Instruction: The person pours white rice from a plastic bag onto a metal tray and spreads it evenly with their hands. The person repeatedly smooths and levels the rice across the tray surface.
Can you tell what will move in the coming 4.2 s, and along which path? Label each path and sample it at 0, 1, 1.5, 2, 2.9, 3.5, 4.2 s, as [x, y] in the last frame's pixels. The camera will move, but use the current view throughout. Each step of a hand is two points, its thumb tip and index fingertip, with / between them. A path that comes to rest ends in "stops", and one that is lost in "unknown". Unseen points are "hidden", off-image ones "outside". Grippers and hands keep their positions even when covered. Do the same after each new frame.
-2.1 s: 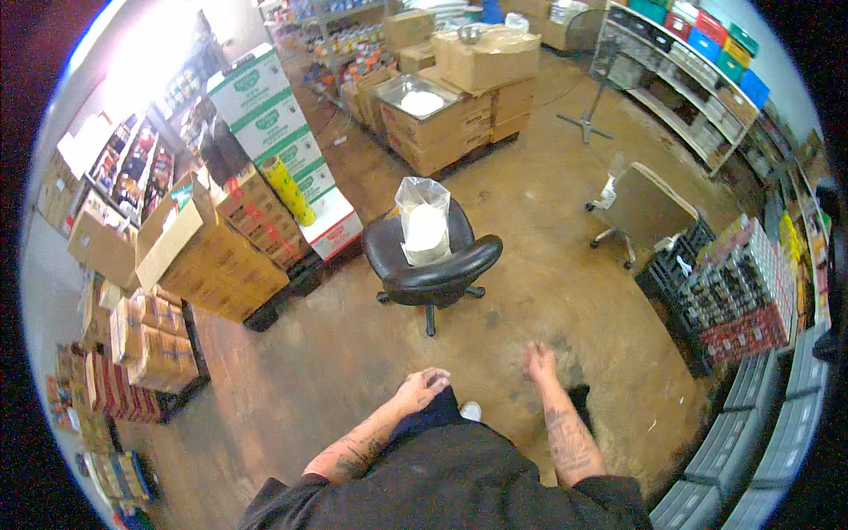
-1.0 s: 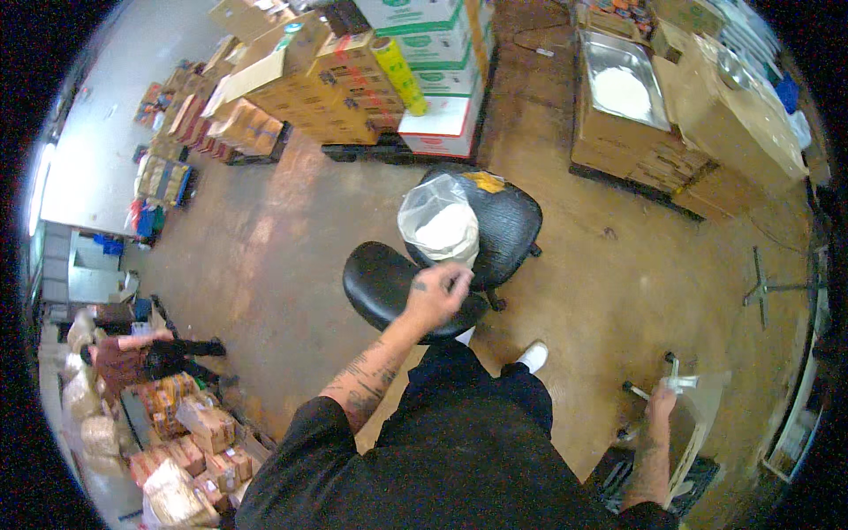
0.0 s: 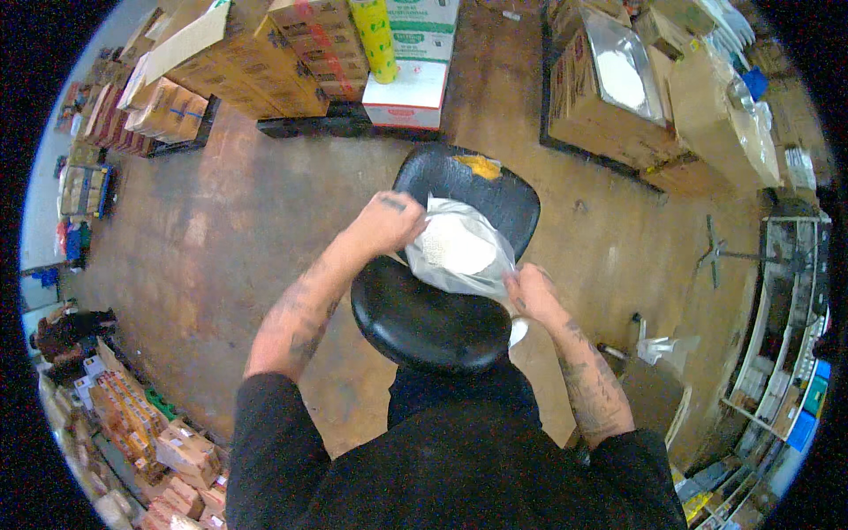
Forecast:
clear plastic bag of rice: [458, 248] [437, 268] [447, 253] stops
left hand: [423, 226]/[410, 217] [387, 284]/[367, 253] [591, 288]/[581, 257] [589, 199]/[574, 182] [627, 118]/[634, 105] [616, 65]/[624, 58] [615, 94]/[606, 67]
right hand: [504, 279]/[514, 286] [538, 348]/[540, 352] [626, 332]/[624, 332] [640, 251]/[638, 254] [639, 126]/[639, 118] [643, 126]/[642, 116] [644, 122]/[644, 113]

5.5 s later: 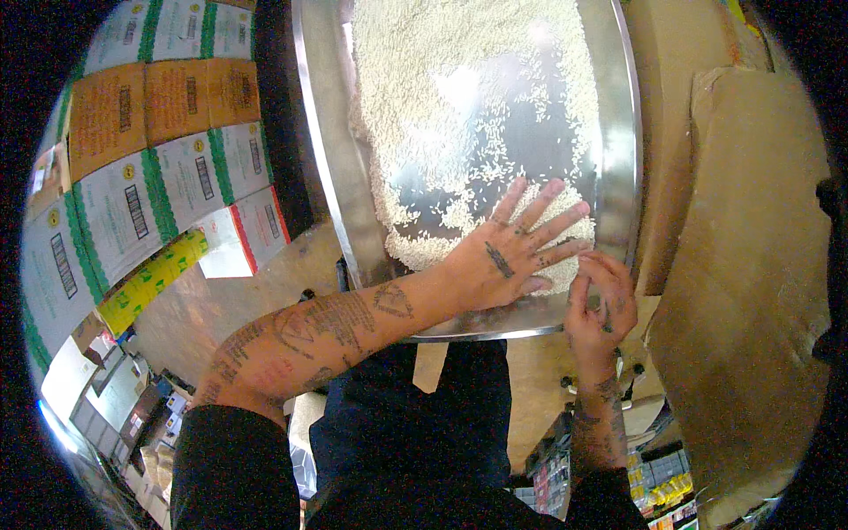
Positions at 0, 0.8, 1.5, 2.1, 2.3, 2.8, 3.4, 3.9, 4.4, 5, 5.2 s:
loose white rice: [464, 132] [475, 145] [473, 125] [475, 128] [478, 111] [485, 103] [484, 95] [468, 77] [470, 75] [477, 84] [479, 74]
left hand: [550, 291]/[584, 243] [479, 245]/[492, 180] [476, 205]/[429, 128] [551, 207]/[557, 130] [551, 175]/[553, 106] [575, 154]/[575, 76] [527, 224]/[548, 159] [486, 200]/[477, 116] [516, 178]/[489, 88] [550, 132]/[556, 62] [548, 182]/[566, 109]
right hand: [584, 272]/[581, 258] [581, 276]/[580, 261] [585, 276]/[585, 265] [587, 273]/[584, 261] [583, 271]/[584, 260] [574, 269]/[576, 254] [567, 269]/[569, 255] [578, 271]/[576, 257] [576, 274]/[577, 257] stops

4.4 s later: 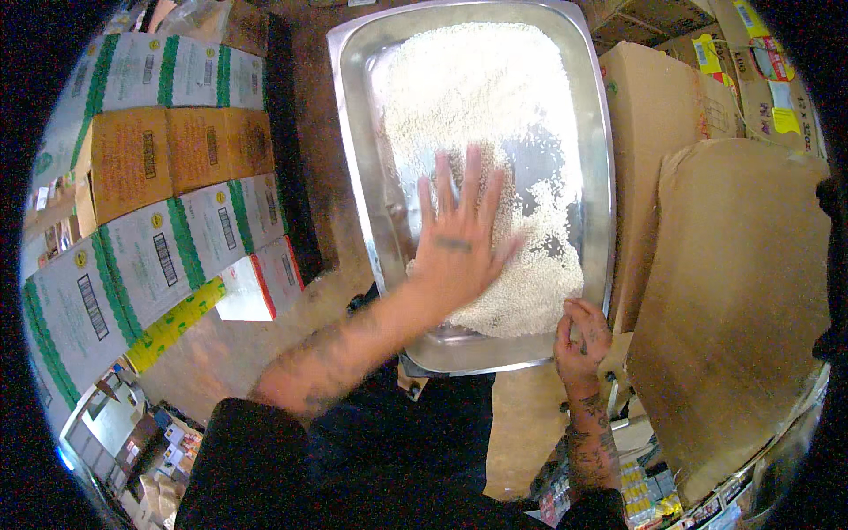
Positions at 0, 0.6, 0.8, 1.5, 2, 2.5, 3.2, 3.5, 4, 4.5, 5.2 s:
left hand: [517, 247]/[496, 175] [543, 206]/[549, 146] [542, 247]/[557, 188] [538, 275]/[563, 226] [543, 267]/[570, 214] [546, 280]/[572, 227] [538, 308]/[568, 261] [476, 269]/[455, 200] [539, 231]/[529, 159] [562, 211]/[568, 145] [496, 238]/[491, 173]

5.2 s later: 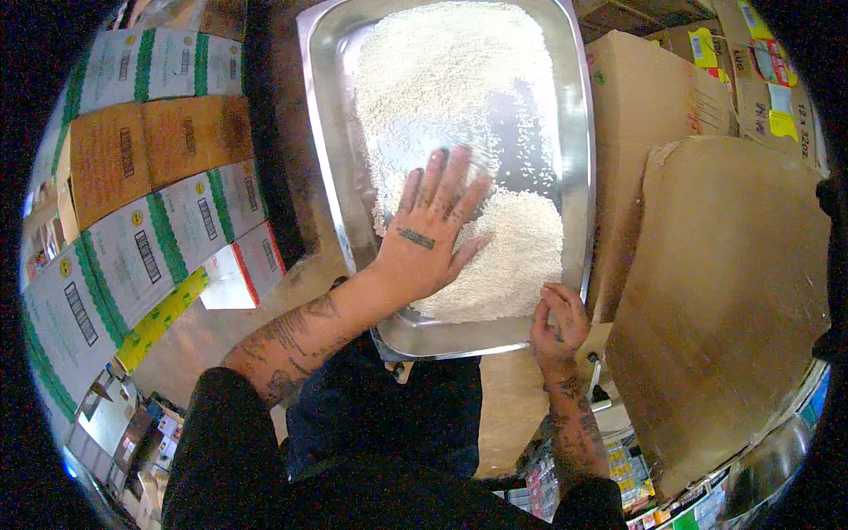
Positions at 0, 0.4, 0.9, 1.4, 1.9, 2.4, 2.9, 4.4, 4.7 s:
left hand: [473, 226]/[470, 160] [465, 231]/[409, 177] [496, 202]/[447, 135] [503, 189]/[481, 118] [505, 222]/[520, 157] [530, 203]/[543, 145] [526, 178]/[542, 131] [473, 218]/[445, 145] [449, 153]/[392, 97]

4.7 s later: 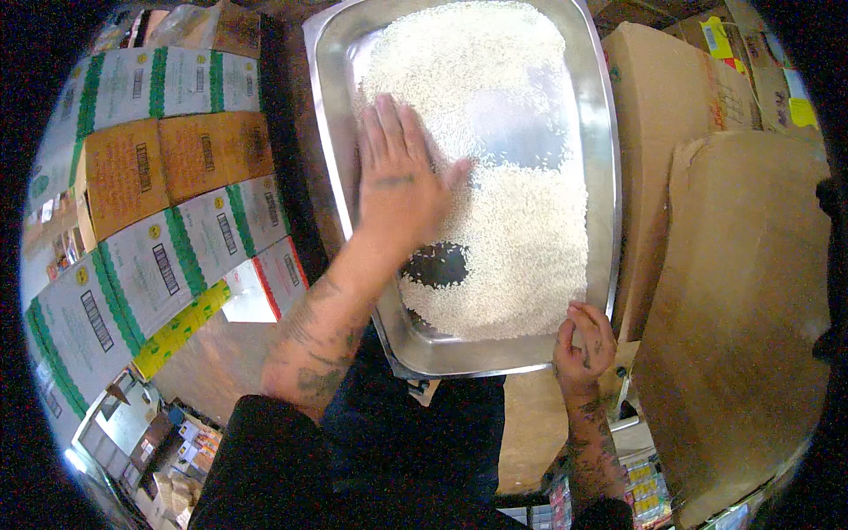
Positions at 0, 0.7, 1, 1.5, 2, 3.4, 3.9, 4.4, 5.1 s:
loose white rice: [477, 170] [477, 172] [477, 171] [482, 172] [477, 165] [469, 164] [466, 160] [470, 151] [479, 166]
left hand: [464, 164]/[402, 108] [544, 195]/[512, 120] [552, 214]/[547, 139] [555, 122]/[557, 67] [534, 225]/[562, 177] [478, 212]/[455, 158] [493, 157]/[438, 87] [500, 211]/[505, 138] [532, 150]/[541, 88]
right hand: [569, 319]/[570, 309] [567, 320]/[568, 308] [560, 318]/[564, 311] [557, 319]/[562, 308] [557, 320]/[560, 308] [558, 318]/[562, 305] [561, 316]/[562, 304] [565, 316]/[565, 304] [552, 305]/[556, 295]

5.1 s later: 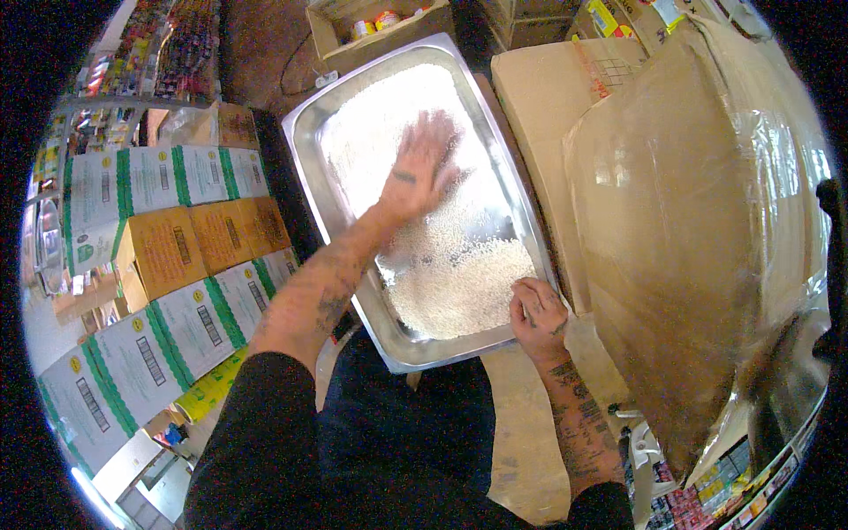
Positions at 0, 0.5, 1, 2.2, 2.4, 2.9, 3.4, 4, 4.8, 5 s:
left hand: [464, 178]/[457, 129] [485, 212]/[488, 168] [480, 233]/[488, 178] [446, 249]/[396, 204] [446, 194]/[392, 152] [447, 214]/[435, 157] [485, 223]/[491, 168] [480, 135]/[456, 85] [435, 184]/[418, 132] [441, 239]/[434, 178]
right hand: [518, 297]/[515, 286] [519, 302]/[518, 289] [531, 303]/[526, 290] [534, 303]/[527, 291] [536, 304]/[528, 291] [528, 306]/[527, 294] stops

